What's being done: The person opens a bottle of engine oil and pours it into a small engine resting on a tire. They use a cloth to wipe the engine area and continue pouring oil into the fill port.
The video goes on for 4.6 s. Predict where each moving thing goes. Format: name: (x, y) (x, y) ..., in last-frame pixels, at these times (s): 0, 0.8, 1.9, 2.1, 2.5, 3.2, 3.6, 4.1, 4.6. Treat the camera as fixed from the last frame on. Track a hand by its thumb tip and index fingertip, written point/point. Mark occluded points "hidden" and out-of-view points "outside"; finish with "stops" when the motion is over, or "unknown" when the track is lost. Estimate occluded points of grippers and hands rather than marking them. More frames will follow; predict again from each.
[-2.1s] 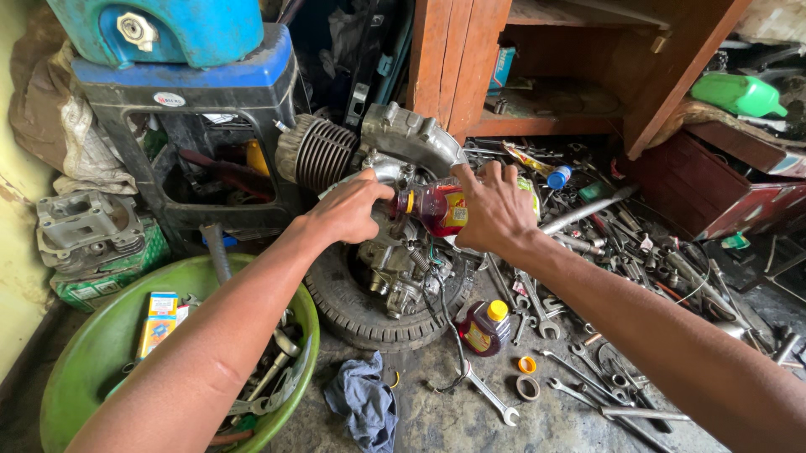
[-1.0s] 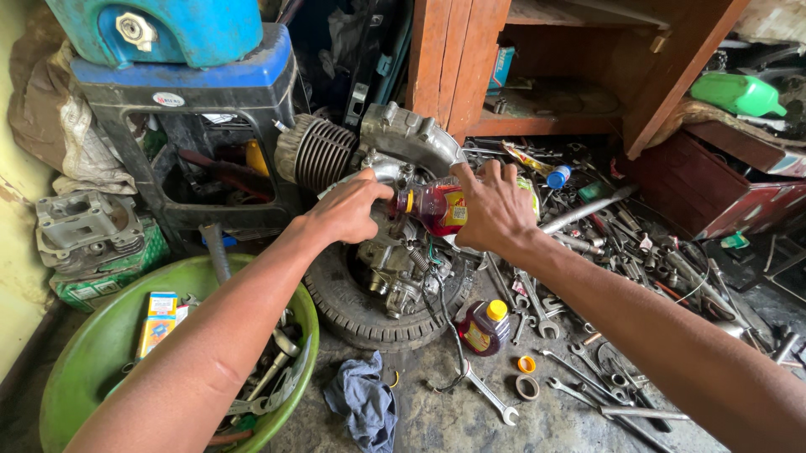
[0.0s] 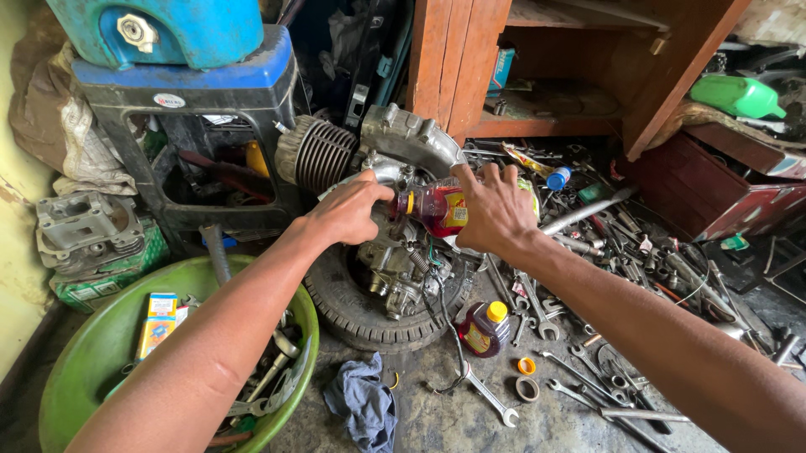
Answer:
right hand: (470, 243)/(459, 169) (472, 241)/(460, 168) (472, 241)/(458, 168) (472, 240)/(458, 168) (473, 240)/(459, 168) (474, 239)/(458, 167) (471, 241)/(458, 167) (455, 250)/(458, 173) (441, 246)/(465, 173)

